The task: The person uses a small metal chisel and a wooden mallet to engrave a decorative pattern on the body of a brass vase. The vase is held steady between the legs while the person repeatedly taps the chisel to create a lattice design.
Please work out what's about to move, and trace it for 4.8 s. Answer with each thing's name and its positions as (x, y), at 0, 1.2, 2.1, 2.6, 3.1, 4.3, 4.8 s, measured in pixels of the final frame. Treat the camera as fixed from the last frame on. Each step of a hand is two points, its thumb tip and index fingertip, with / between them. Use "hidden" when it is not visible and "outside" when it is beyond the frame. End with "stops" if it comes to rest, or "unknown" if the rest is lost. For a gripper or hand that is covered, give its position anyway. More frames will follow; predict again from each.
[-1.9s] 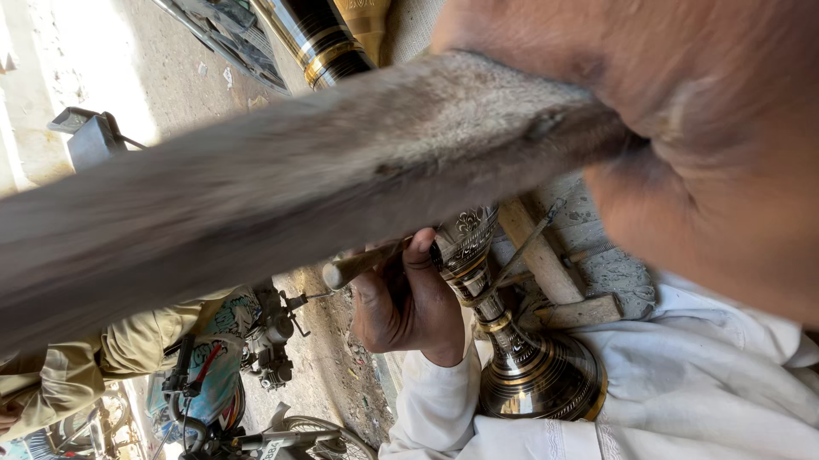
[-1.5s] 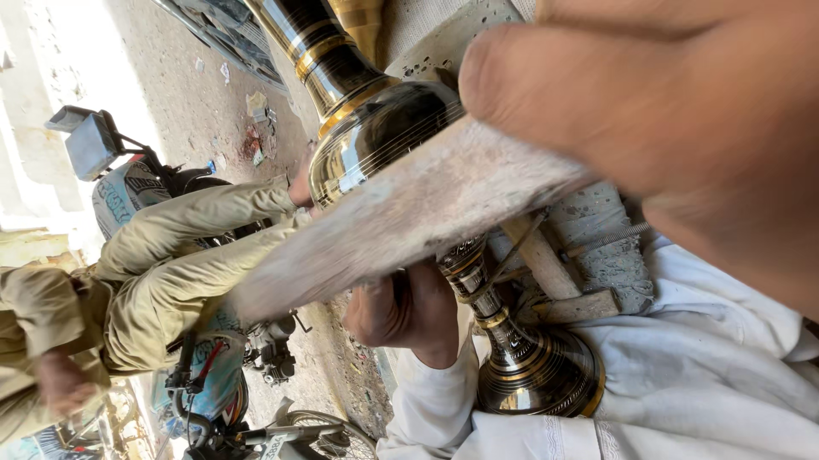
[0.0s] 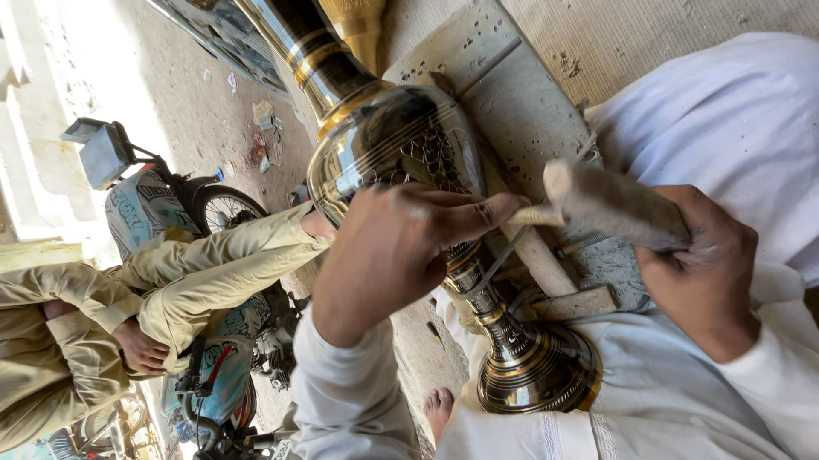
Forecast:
flat wooden mallet stick: (627, 211) (574, 146) (593, 169) (546, 157) (411, 316) (487, 131) (490, 197)
small metal chisel: (512, 215) hidden (456, 199) hidden hidden (371, 254) (397, 227)
left hand: (448, 208)/(510, 203) (437, 223)/(426, 200) (451, 223)/(436, 185) (424, 225)/(401, 216) (419, 278)/(401, 268) (402, 236)/(356, 228) (407, 251)/(395, 250)
right hand: (633, 224)/(646, 206) (671, 138)/(672, 109) (658, 195)/(653, 153) (680, 117)/(699, 72) (613, 141)/(601, 81) (631, 107)/(556, 61) (646, 128)/(590, 91)

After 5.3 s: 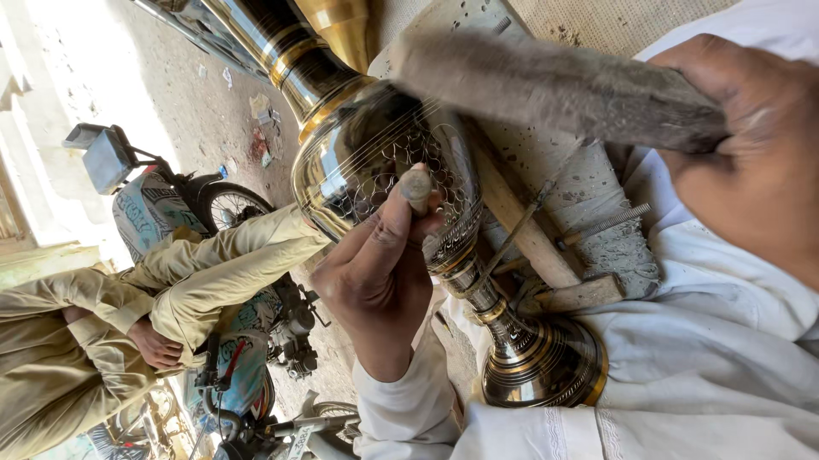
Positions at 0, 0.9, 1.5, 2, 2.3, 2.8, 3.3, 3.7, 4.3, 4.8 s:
flat wooden mallet stick: (569, 92) (328, 279) (621, 16) (486, 47) (536, 37) outside (578, 9) outside outside (602, 9)
small metal chisel: (415, 194) hidden hidden (345, 122) (338, 133) (323, 157) (400, 83) (392, 101) (438, 92) (433, 74)
black and gold brass vase: (384, 169) (384, 169) (384, 169) (405, 166) (420, 156) (385, 182) stops
left hand: (417, 212)/(417, 172) (403, 248)/(377, 244) (324, 229)/(291, 211) (339, 113)/(335, 93) (333, 128)/(323, 105) (360, 162)/(318, 136) (424, 111)/(363, 59) (410, 130)/(370, 82) (434, 141)/(428, 75) (435, 120)/(421, 48)
right hand: (654, 128)/(622, 91) (585, 160)/(474, 105) (629, 113)/(635, 63) (499, 176)/(520, 101) (531, 147)/(530, 102) (630, 82)/(663, 28) (642, 4)/outside outside (620, 31)/outside (675, 20)/outside

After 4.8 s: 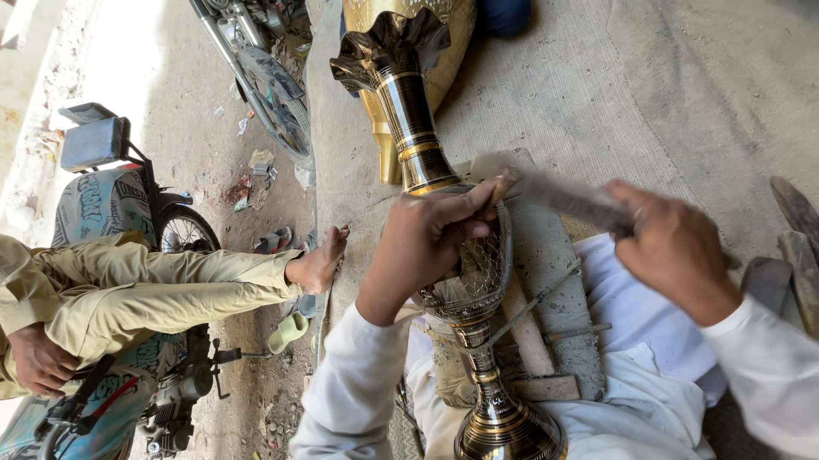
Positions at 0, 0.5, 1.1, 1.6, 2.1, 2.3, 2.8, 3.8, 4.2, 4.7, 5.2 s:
flat wooden mallet stick: (582, 204) (633, 165) (547, 146) (546, 60) (592, 162) (581, 209) (600, 179) (506, 24) (518, 103) (596, 163) (657, 125)
small metal chisel: (494, 197) (511, 205) (452, 204) (435, 203) (490, 194) (496, 192) (501, 198) (425, 197) (448, 184) (493, 188) (502, 180)
left hand: (480, 225)/(497, 180) (483, 229)/(505, 196) (454, 232)/(450, 191) (446, 222)/(426, 190) (472, 222)/(489, 177) (483, 219)/(500, 185) (476, 218)/(498, 183) (448, 213)/(413, 186) (457, 207)/(444, 174) (477, 209)/(490, 177) (487, 215)/(505, 169)
right hand: (623, 227)/(601, 196) (608, 222)/(620, 190) (621, 157)/(603, 140) (621, 138)/(592, 122) (654, 193)/(633, 179) (631, 227)/(612, 194) (629, 206)/(638, 176) (578, 105)/(554, 70) (610, 112)/(588, 89) (632, 185)/(629, 156) (618, 207)/(621, 172)

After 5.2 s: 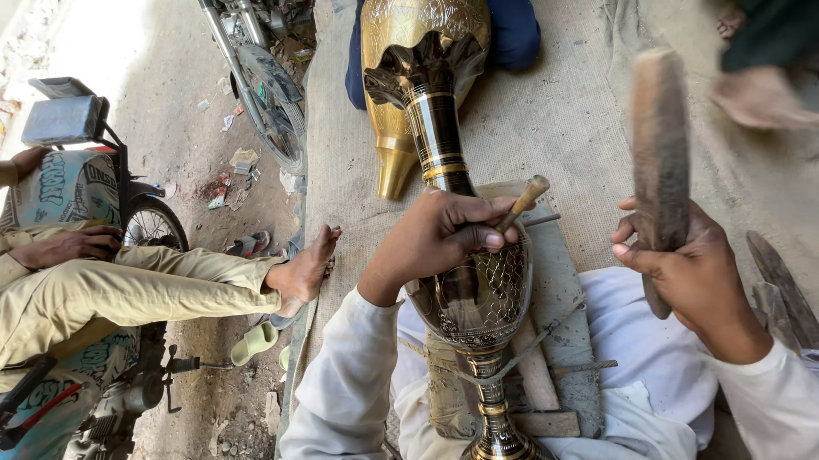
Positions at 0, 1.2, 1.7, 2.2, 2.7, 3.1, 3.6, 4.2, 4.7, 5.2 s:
flat wooden mallet stick: (662, 172) (537, 154) (557, 143) (555, 109) (604, 135) (668, 118) (576, 155) (517, 138) (647, 246) (676, 302)
small metal chisel: (517, 208) (456, 224) (441, 216) (453, 207) (481, 207) (503, 199) (474, 214) (443, 238) (353, 283) (385, 262)
left hand: (499, 241)/(521, 198) (456, 248)/(449, 213) (460, 234)/(442, 205) (467, 230)/(453, 200) (484, 231)/(483, 194) (491, 231)/(509, 185) (471, 235)/(471, 201) (457, 249)/(431, 224) (378, 295)/(357, 273) (417, 283)/(390, 248)
right hand: (619, 246)/(624, 213) (625, 141)/(583, 110) (673, 128)/(622, 108) (640, 136)/(606, 108) (673, 180)/(649, 155) (633, 216)/(630, 173) (662, 162)/(635, 126) (635, 123)/(576, 97) (646, 299)/(652, 275) (639, 316)/(646, 308)

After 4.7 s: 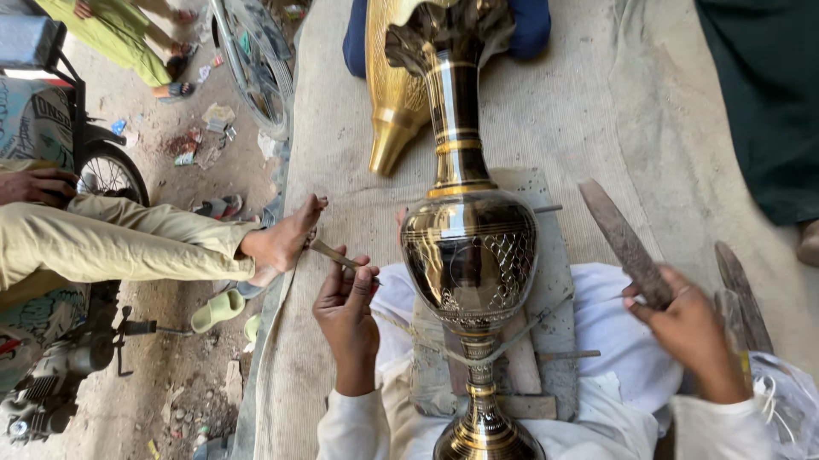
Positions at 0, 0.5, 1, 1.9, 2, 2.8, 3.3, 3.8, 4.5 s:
flat wooden mallet stick: (627, 247) (645, 302) (607, 201) (506, 94) (524, 170) (636, 254) (671, 319) (669, 271) (616, 228)
small metal chisel: (338, 257) (378, 237) (458, 223) (465, 231) (467, 232) (545, 253) (554, 280) (544, 226) (521, 230)
left hand: (364, 271)/(343, 247) (410, 262)/(384, 224) (477, 243)/(454, 206) (480, 245)/(461, 218) (479, 247)/(463, 220) (506, 272)/(547, 241) (518, 293)/(558, 277) (511, 263)/(548, 237) (488, 252)/(527, 216)
right hand: (620, 297)/(628, 275) (610, 312)/(616, 306) (628, 249)/(641, 218) (644, 152)/(586, 123) (647, 156)/(587, 133) (655, 272)/(668, 253) (639, 312)/(661, 303) (617, 309)/(638, 295) (643, 246)/(659, 215)

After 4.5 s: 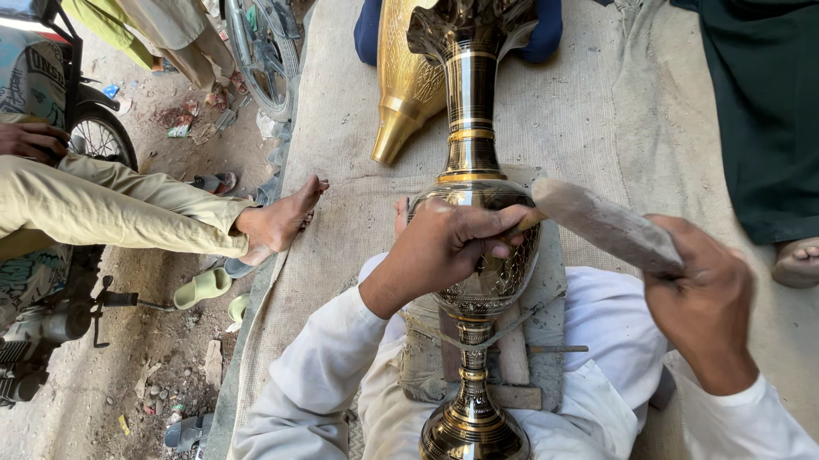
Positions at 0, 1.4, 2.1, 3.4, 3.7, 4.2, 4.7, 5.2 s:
flat wooden mallet stick: (612, 230) (475, 87) (513, 183) (539, 146) (602, 129) (732, 170) (634, 224) (619, 222)
small metal chisel: (522, 224) (437, 244) (432, 245) (460, 204) (483, 202) (534, 221) stops
left hand: (487, 244)/(530, 210) (456, 249)/(442, 221) (458, 247)/(443, 226) (477, 225)/(468, 195) (484, 225)/(489, 188) (501, 239)/(538, 210) stops
right hand: (636, 249)/(654, 220) (595, 154)/(570, 110) (633, 172)/(594, 149) (650, 142)/(594, 106) (657, 186)/(633, 159) (628, 246)/(640, 219) (645, 257)/(659, 232) (631, 263)/(644, 239)

